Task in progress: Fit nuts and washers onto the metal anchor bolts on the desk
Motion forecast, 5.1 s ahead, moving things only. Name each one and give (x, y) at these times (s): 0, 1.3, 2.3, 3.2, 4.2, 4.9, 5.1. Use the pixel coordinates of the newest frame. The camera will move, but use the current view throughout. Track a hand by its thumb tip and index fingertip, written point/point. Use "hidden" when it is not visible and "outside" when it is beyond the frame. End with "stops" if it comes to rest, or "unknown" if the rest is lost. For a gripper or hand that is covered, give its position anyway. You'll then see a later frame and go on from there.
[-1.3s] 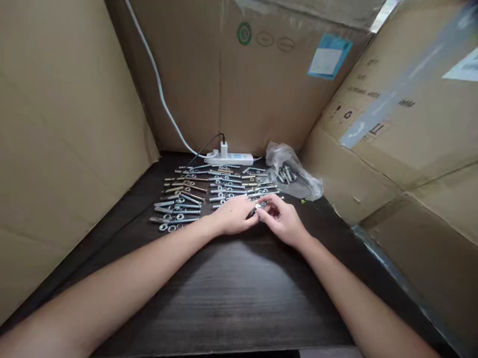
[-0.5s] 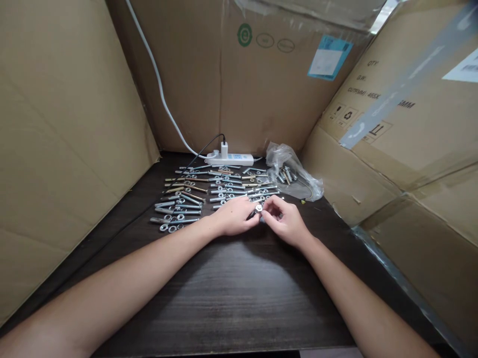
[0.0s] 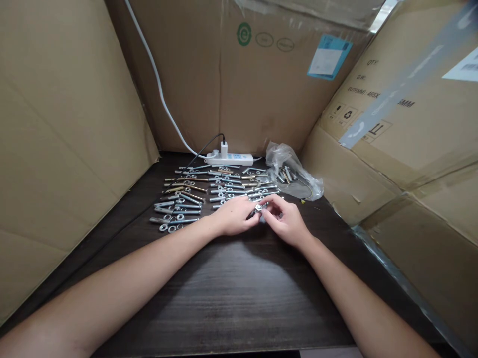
left hand: (259, 215)/(253, 217) (259, 215)/(254, 217) (259, 208)/(260, 207) (255, 207)/(262, 208) (261, 212)/(258, 205) stops
right hand: (264, 213)/(261, 208) (261, 213)/(259, 209) (258, 216)/(258, 218) (257, 215)/(255, 216) (260, 215)/(262, 221) stops

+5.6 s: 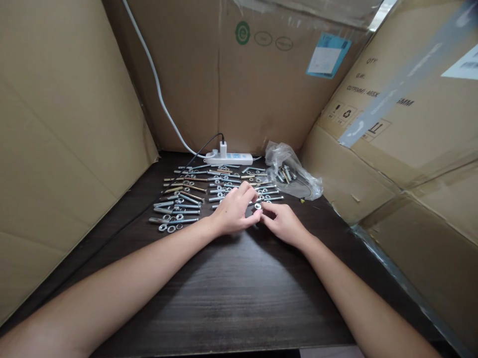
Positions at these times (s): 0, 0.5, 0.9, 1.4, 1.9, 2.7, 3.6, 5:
left hand: (259, 211)/(256, 204) (258, 210)/(257, 204) (260, 212)/(257, 204) (260, 209)/(255, 204) (260, 211)/(254, 205) (255, 209)/(261, 207) (251, 208)/(258, 207) (261, 215)/(267, 208)

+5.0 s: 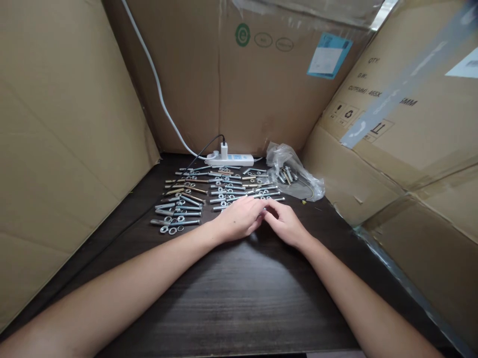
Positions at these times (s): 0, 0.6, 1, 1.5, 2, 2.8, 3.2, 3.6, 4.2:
silver anchor bolt with nut: hidden (269, 203) (271, 204) (303, 175) (286, 172) hidden hidden hidden hidden
left hand: (262, 217)/(268, 209) (263, 211)/(256, 215) (264, 213)/(257, 216) (260, 216)/(253, 222) (261, 220)/(254, 224) (209, 203)/(212, 205) (216, 212)/(216, 211) (217, 206)/(218, 205) (226, 212)/(226, 211)
right hand: (263, 212)/(260, 214) (281, 195)/(280, 205) (280, 193)/(284, 209) (295, 173)/(297, 180) (285, 171)/(289, 176) (257, 207)/(250, 205) (247, 207)/(244, 203) (247, 203)/(243, 202) (251, 209)/(239, 202)

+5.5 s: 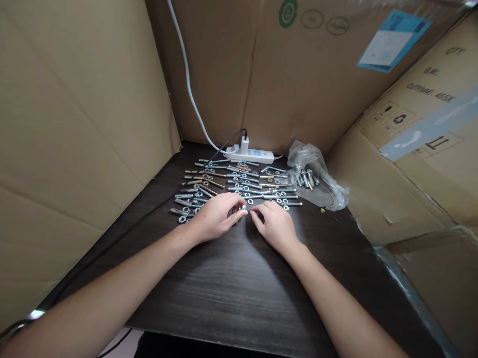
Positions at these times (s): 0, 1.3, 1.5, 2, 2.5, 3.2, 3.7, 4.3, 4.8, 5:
silver anchor bolt: (249, 211) (249, 216) (250, 213) (247, 214) (247, 216) (249, 221) (247, 218) stops
flat silver washer: (243, 208) (245, 215) (245, 213) (244, 213) (245, 215) (245, 220) (243, 217) hidden hidden hidden
silver hex nut: (251, 210) (251, 210) (251, 210) (251, 210) (251, 210) (251, 210) (251, 210) (245, 206) (238, 198) (239, 199)
left hand: (246, 213)/(243, 211) (249, 221)/(248, 218) (247, 218)/(246, 217) (244, 219)/(246, 218) (248, 221)/(248, 219) (233, 205)/(238, 205) (240, 213)/(238, 210) (244, 212)/(246, 208) (237, 196)/(242, 197) (238, 198)/(242, 199)
right hand: (254, 213)/(254, 213) (254, 221)/(245, 216) (257, 217)/(248, 212) (249, 217)/(247, 215) (254, 220)/(246, 215) (249, 224)/(245, 220) stops

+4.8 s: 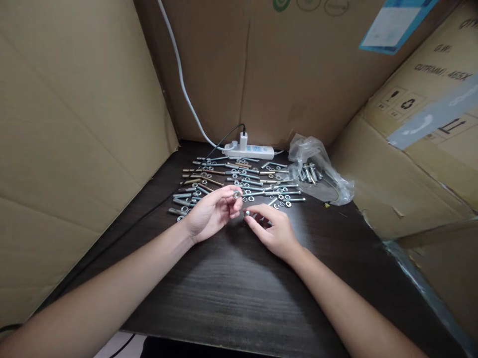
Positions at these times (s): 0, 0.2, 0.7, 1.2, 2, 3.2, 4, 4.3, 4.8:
silver hex nut: (237, 195) (238, 196) (240, 200) (248, 209) stops
left hand: (235, 193)/(240, 194) (236, 195)/(240, 196) (247, 204)/(239, 202) (246, 215)/(250, 213) (250, 218)/(253, 215) (241, 215)/(255, 208) (245, 216)/(253, 206) (251, 217)/(251, 212) (251, 217)/(248, 209)

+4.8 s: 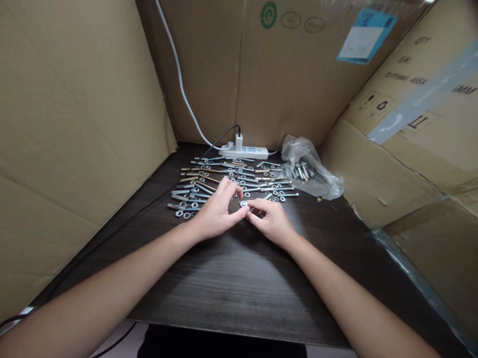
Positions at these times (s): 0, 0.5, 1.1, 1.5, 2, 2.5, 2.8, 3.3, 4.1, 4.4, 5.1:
left hand: (246, 208)/(244, 201) (241, 207)/(246, 201) (242, 208)/(248, 204) (237, 210)/(248, 213) (234, 200)/(242, 205) (238, 209)/(249, 214) (234, 201)/(242, 209) (237, 208)/(249, 210) (235, 208)/(246, 205) (238, 211)/(250, 210) (241, 209)/(250, 205)
right hand: (246, 213)/(240, 208) (245, 213)/(240, 210) (245, 213)/(241, 211) (245, 213)/(241, 212) (244, 213)/(240, 209) (244, 213)/(241, 212) (245, 213)/(240, 209) (243, 214)/(242, 215) (244, 213)/(240, 211) (243, 215)/(247, 221) (244, 213)/(243, 218)

